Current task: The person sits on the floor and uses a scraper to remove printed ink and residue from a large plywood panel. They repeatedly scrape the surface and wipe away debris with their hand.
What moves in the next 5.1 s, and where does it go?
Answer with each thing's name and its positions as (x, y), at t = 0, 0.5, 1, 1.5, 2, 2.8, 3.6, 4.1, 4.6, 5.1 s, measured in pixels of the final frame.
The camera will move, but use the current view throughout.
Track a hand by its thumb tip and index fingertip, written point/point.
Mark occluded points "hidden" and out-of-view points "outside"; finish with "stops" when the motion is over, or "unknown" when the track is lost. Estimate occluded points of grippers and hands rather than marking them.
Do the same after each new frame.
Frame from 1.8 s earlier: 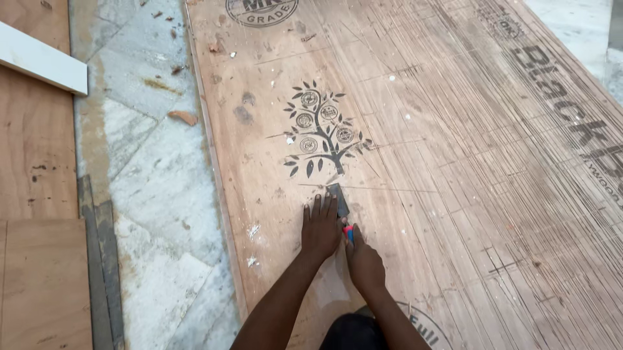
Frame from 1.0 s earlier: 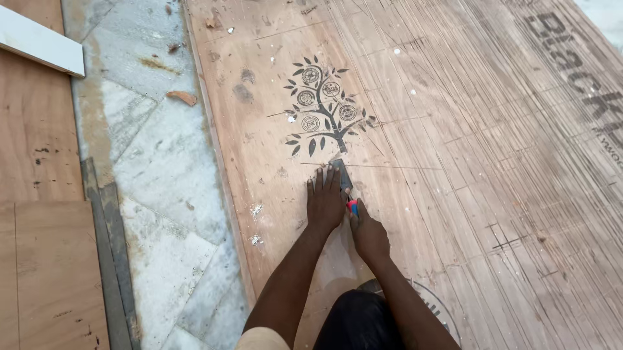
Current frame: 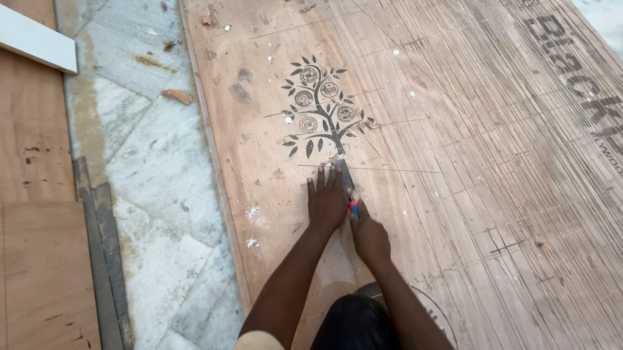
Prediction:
chisel scraper with red and blue handle: (350, 196) (349, 204) (349, 179) (375, 237) (349, 179) (311, 156) (306, 160) (307, 156) (307, 163) (301, 153)
left hand: (349, 193)/(338, 172) (349, 190)/(337, 168) (348, 177)/(336, 156) (344, 237)/(338, 207) (333, 236)/(319, 209) (333, 234)/(318, 208) (334, 233)/(317, 206) (334, 233)/(318, 206) (334, 234)/(318, 207) (336, 239)/(319, 212)
right hand: (352, 222)/(361, 204) (350, 217)/(361, 201) (352, 202)/(360, 188) (379, 260)/(388, 239) (356, 207)/(359, 185) (317, 177)/(318, 160) (310, 177)/(312, 160) (309, 177)/(312, 160) (309, 181)/(311, 163) (306, 174)/(308, 157)

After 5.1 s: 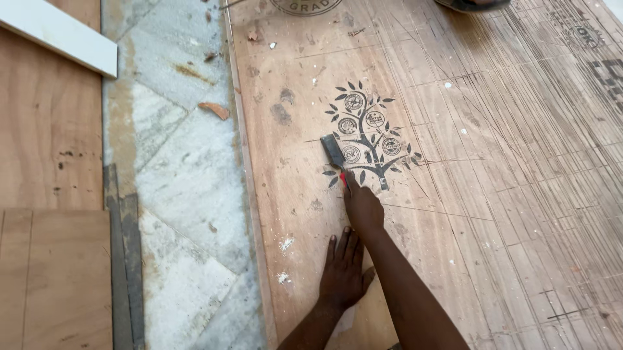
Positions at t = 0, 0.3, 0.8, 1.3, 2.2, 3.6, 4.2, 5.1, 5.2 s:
chisel scraper with red and blue handle: (343, 170) (359, 206) (389, 178) (414, 201) (417, 194) (421, 206) (413, 267) outside outside
left hand: (374, 267)/(358, 235) (374, 266)/(359, 234) (377, 268)/(360, 235) (377, 267)/(361, 233) (376, 267)/(361, 234) (379, 267)/(363, 234) (375, 266)/(360, 236) (392, 305)/(390, 270) (409, 345)/(420, 312)
right hand: (346, 193)/(350, 175) (367, 232)/(369, 208) (392, 200)/(397, 180) (414, 228)/(421, 206) (414, 222)/(422, 203) (418, 226)/(428, 206) (417, 293)/(423, 266) outside outside

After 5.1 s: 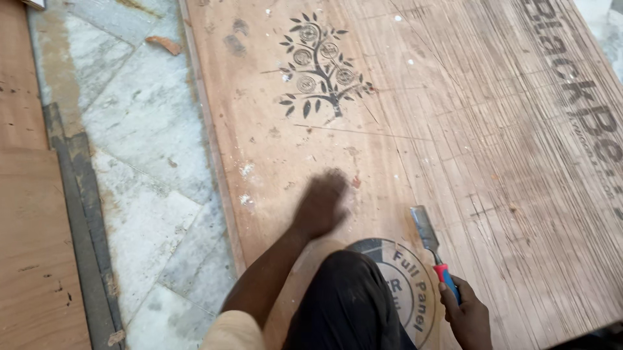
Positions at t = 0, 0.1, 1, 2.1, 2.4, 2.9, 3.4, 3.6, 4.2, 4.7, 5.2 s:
chisel scraper with red and blue handle: (437, 257) (445, 266) (466, 280) (478, 272) (476, 274) (475, 276) (472, 277) (477, 277) (474, 278) (464, 271) (389, 263)
left hand: (346, 212)/(344, 183) (360, 242)/(370, 215) (383, 235)/(398, 208) (325, 291)/(343, 264) (309, 290)/(320, 258) (366, 271)/(378, 238) (357, 251)/(362, 219) (355, 244)/(366, 214) (394, 313)/(421, 316) (346, 185)/(328, 154) (366, 281)/(374, 248)
right hand: (439, 282)/(444, 278) (447, 292)/(448, 291) (461, 297)/(452, 307) (470, 291)/(456, 300) (470, 290)/(456, 300) (468, 292)/(454, 302) (467, 293)/(453, 303) (469, 293)/(456, 304) (469, 292)/(457, 300) (453, 289)/(451, 295) (402, 289)/(400, 267)

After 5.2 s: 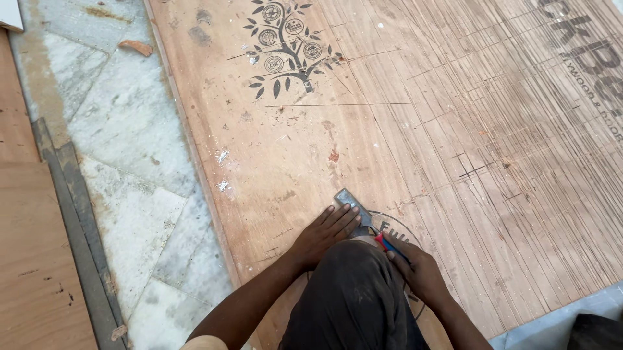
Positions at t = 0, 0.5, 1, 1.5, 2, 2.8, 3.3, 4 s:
chisel scraper with red and blue handle: (374, 230) (370, 224) (371, 226) (373, 229) (371, 223) (366, 225) (364, 211) (366, 221)
left hand: (353, 250)/(358, 217) (353, 244)/(356, 212) (354, 246)/(354, 212) (355, 247)/(355, 212) (351, 238)/(353, 207) (351, 239)/(349, 206) (349, 236)/(347, 204) (353, 235)/(348, 200)
right hand: (388, 255)/(386, 233) (386, 250)/(383, 230) (384, 248)/(380, 228) (385, 246)/(381, 225) (383, 244)/(379, 224) (382, 242)/(377, 223) (379, 239)/(376, 221) (376, 237)/(373, 218)

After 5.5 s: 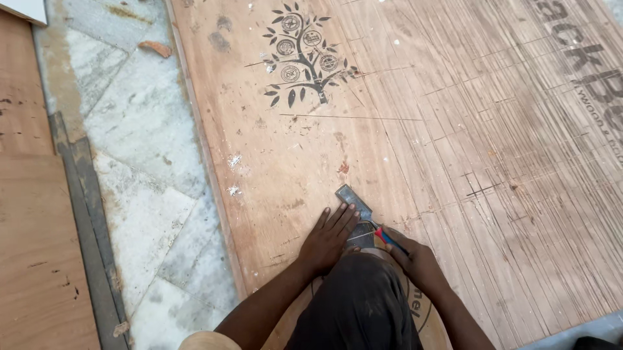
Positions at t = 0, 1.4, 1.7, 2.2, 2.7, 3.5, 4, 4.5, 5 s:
chisel scraper with red and blue handle: (374, 225) (319, 204) (325, 202) (347, 207) (424, 224) (441, 228) (533, 152) (467, 69) outside
left hand: (359, 255)/(356, 222) (283, 246)/(282, 212) (272, 214)/(260, 188) (249, 161)/(224, 145) (340, 261)/(364, 249) (299, 229)/(311, 212) (301, 224)/(308, 210) (319, 237)/(321, 227) (302, 263)/(300, 231)
right hand: (389, 257)/(386, 237) (325, 224)/(322, 224) (323, 227)/(323, 225) (343, 230)/(340, 227) (415, 249)/(422, 244) (436, 246)/(445, 253) (514, 169)/(524, 189) (459, 86)/(465, 104) (503, 35)/(496, 32)

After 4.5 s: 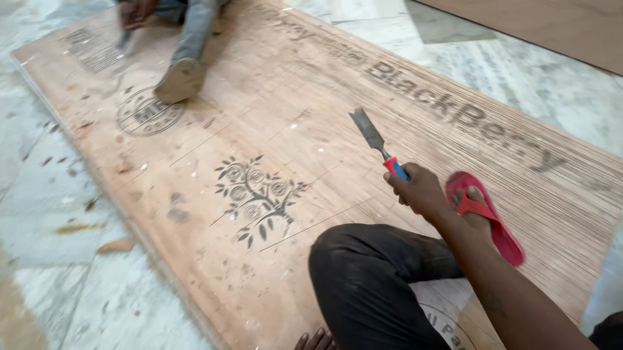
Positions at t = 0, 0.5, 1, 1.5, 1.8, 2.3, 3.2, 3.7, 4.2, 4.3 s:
chisel scraper with red and blue handle: (386, 157) (383, 107) (403, 175) (364, 198) (339, 201) (338, 237) (344, 213) (373, 210) (339, 274) (343, 269)
left hand: (338, 342)/(336, 332) outside/(317, 345) outside (312, 288)/(281, 280) (410, 304)/(384, 292) outside/(386, 335) (400, 268)/(374, 257) (394, 258)/(368, 250) (348, 261)/(348, 260) (353, 260)/(351, 258)
right hand: (388, 171)/(399, 180) (402, 147)/(396, 142) (438, 205)/(423, 195) (386, 218)/(385, 217) (362, 220)/(367, 221) (326, 241)/(336, 245) (363, 220)/(369, 217) (393, 215)/(388, 209) (477, 193)/(469, 185) (464, 214)/(458, 210)

